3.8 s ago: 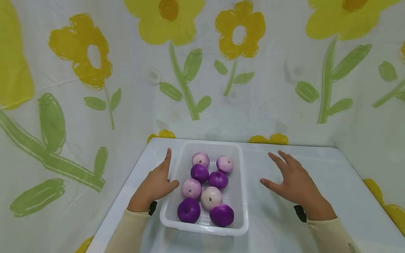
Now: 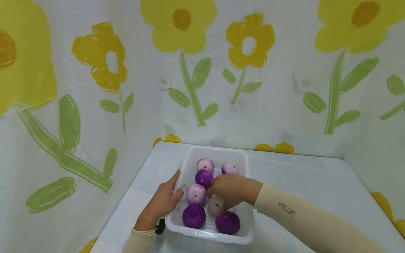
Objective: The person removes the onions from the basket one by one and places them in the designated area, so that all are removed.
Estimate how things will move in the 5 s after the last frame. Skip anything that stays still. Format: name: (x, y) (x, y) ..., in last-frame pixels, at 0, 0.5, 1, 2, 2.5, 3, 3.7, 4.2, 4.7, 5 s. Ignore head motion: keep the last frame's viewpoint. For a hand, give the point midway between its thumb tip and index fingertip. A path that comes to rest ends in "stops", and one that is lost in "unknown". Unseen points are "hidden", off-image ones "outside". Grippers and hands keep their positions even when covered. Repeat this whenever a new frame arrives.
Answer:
pale white onion: (216, 203) (221, 196) (235, 185) (261, 168) (260, 170) (256, 174) stops
right hand: (213, 206) (219, 198) (234, 184) (263, 166) (262, 168) (255, 173) (255, 173) stops

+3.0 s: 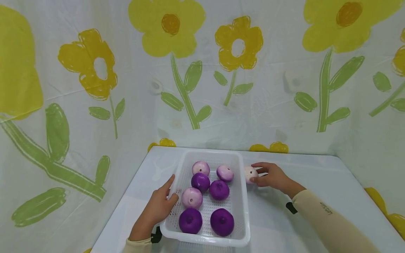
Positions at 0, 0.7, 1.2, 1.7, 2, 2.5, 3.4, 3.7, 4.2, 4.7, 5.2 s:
right hand: (250, 174) (250, 174) (251, 175) (251, 177) (252, 177) (255, 176) (254, 167) (244, 170) (225, 182) (216, 199) (215, 212)

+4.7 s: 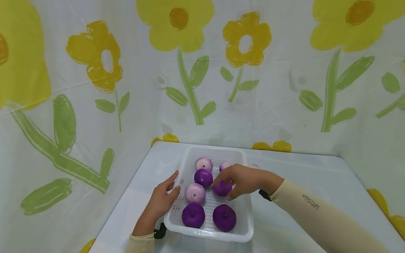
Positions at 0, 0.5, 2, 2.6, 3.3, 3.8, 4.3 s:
dark purple onion: (225, 218) (225, 218) (228, 220) (226, 214) (228, 200) (234, 191) (253, 176)
right hand: (220, 196) (218, 208) (223, 220) (224, 215) (224, 200) (233, 188) (256, 173)

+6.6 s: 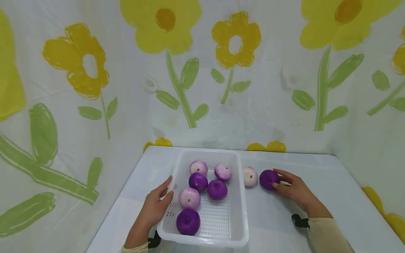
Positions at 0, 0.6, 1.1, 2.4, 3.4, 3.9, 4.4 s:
right hand: (272, 177) (271, 178) (270, 179) (275, 179) (229, 171) (200, 178) (188, 195)

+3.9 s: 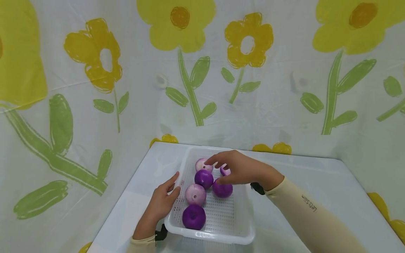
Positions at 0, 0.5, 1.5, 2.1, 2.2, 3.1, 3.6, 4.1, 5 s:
dark purple onion: (194, 217) (194, 217) (195, 219) (197, 219) (197, 219) (198, 218) (203, 217) (212, 208) (246, 198)
right hand: (209, 175) (195, 191) (191, 215) (191, 219) (192, 220) (195, 220) (200, 218) (208, 209) (248, 198)

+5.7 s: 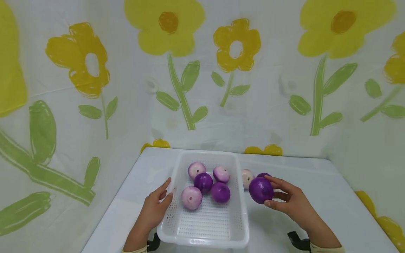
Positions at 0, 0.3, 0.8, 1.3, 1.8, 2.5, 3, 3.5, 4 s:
dark purple onion: (261, 190) (274, 181) (289, 179) (289, 182) (287, 184) stops
right hand: (265, 190) (278, 181) (294, 179) (294, 183) (292, 185) stops

